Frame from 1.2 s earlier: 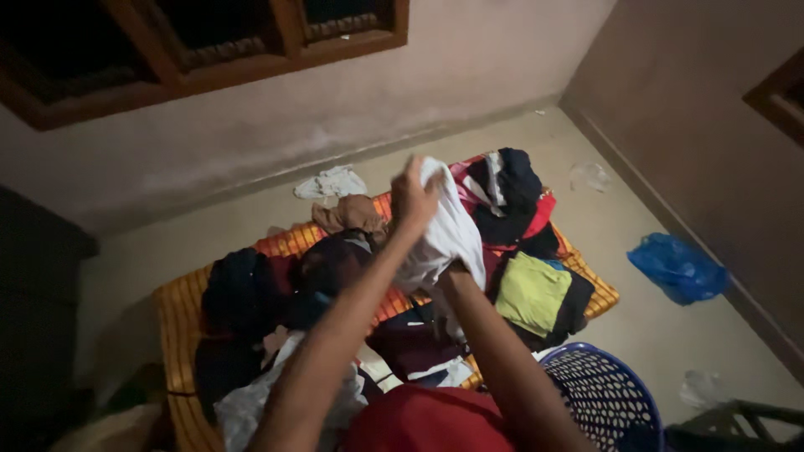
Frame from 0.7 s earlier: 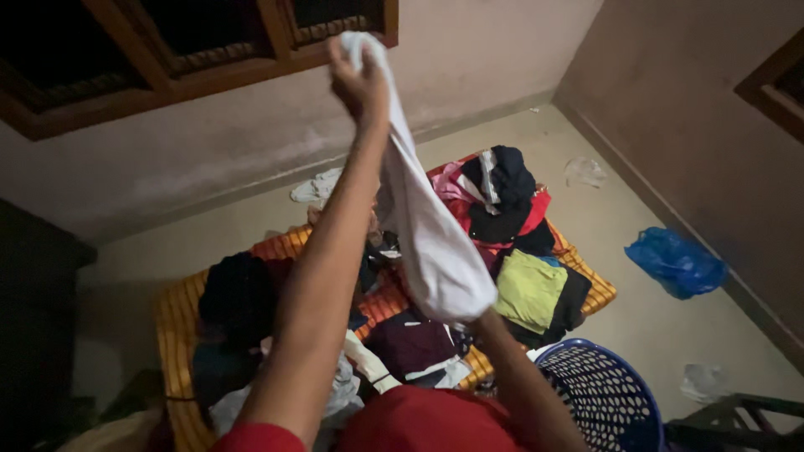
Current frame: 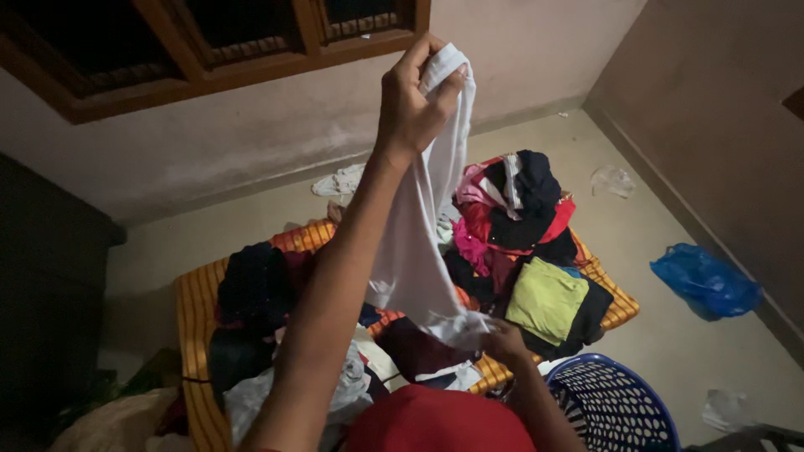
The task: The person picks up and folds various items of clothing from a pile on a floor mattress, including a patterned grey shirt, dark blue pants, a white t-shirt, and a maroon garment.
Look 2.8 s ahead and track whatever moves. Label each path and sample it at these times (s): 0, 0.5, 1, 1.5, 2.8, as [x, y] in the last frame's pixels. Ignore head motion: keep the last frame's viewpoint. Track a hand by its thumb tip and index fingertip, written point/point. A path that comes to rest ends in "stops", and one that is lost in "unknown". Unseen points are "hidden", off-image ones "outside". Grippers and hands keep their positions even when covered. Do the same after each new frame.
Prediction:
white garment with elastic waistband: [420, 220] [451, 231] [455, 244] [473, 239] [475, 160]
left hand: [463, 68]/[453, 69] [484, 170]/[491, 147] [485, 201]/[490, 179] [439, 210]/[428, 209] [368, 148]/[340, 83]
right hand: [482, 338]/[482, 329] [489, 261]/[522, 221] [505, 231]/[488, 185] [530, 196]/[542, 191] [644, 121]/[686, 84]

